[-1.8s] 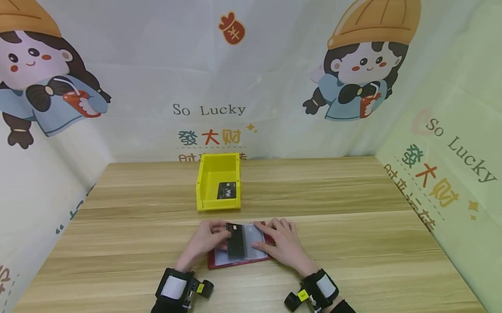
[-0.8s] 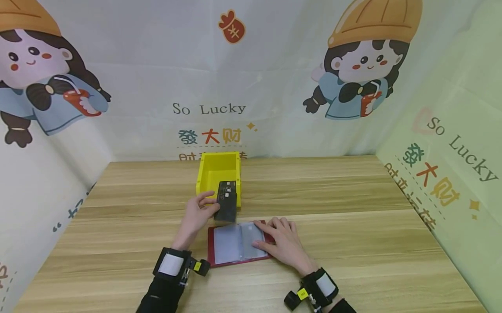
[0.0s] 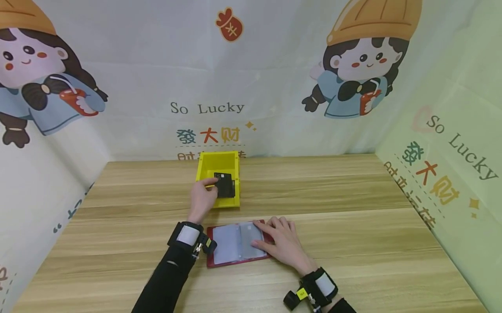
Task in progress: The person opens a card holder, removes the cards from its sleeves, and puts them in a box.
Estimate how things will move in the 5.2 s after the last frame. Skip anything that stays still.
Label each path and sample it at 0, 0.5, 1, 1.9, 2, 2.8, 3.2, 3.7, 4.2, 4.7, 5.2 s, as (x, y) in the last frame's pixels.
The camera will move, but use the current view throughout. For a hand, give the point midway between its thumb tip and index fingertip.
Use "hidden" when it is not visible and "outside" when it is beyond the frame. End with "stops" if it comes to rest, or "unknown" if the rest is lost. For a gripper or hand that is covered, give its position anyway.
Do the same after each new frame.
left hand: (214, 181) (218, 185) (221, 192) (236, 230) (236, 230) (234, 229) (233, 228) (233, 227) (227, 224) (218, 230) (221, 222)

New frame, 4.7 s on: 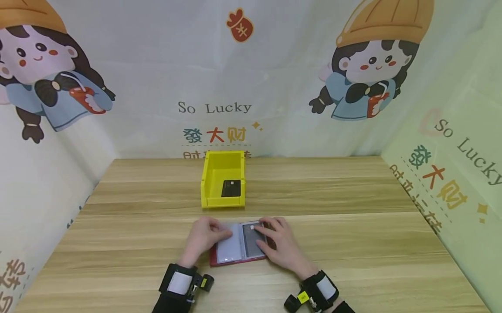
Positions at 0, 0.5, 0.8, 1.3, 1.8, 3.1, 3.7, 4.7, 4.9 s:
left hand: (223, 229) (226, 222) (238, 224) stops

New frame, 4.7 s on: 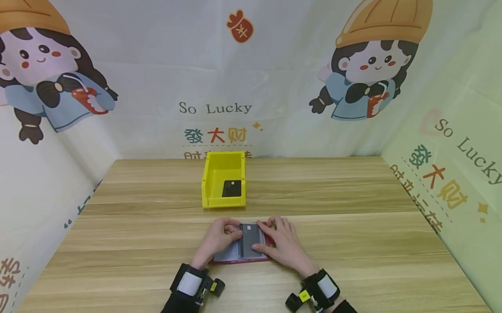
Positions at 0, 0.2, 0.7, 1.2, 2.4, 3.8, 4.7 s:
plain black chip card: (250, 241) (250, 241) (248, 241) (244, 240) (225, 209) (232, 187) (232, 188)
left hand: (236, 224) (236, 223) (237, 225) (234, 229) (218, 199) (229, 187) (236, 223)

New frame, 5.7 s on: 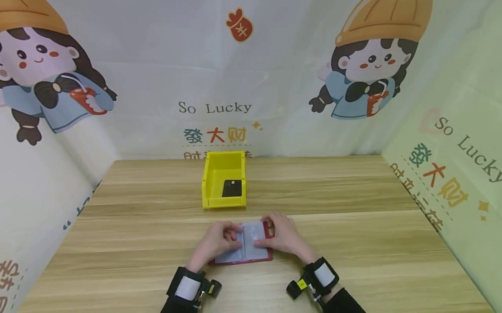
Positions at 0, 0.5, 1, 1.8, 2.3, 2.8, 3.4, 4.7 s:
left hand: (237, 232) (235, 228) (224, 222) (222, 227) (236, 227) stops
right hand: (251, 227) (251, 234) (234, 235) (250, 232) stops

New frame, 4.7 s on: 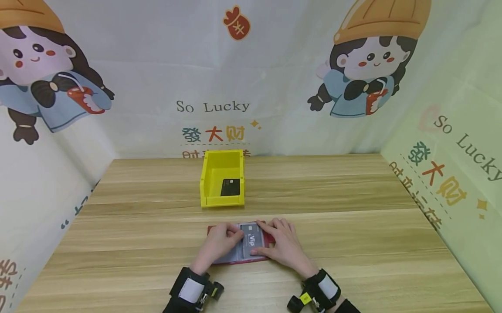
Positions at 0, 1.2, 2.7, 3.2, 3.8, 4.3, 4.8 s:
black VIP card: (252, 240) (251, 241) (239, 241) (233, 240) (227, 223) (226, 191) (229, 183)
left hand: (237, 228) (235, 230) (229, 232) (227, 227) (219, 211) (217, 184) (221, 174)

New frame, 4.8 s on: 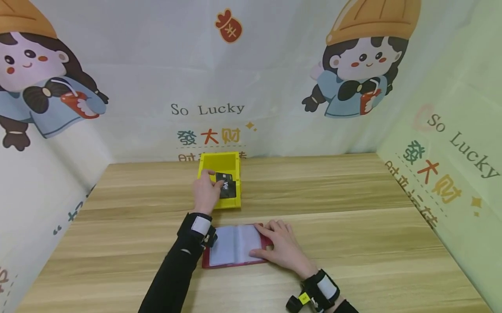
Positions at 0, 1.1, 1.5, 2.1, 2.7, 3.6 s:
left hand: (216, 176) (227, 193) (226, 191) (233, 229) (231, 234) (226, 225)
right hand: (247, 232) (247, 233) (247, 232) (246, 231) (246, 226) (232, 238)

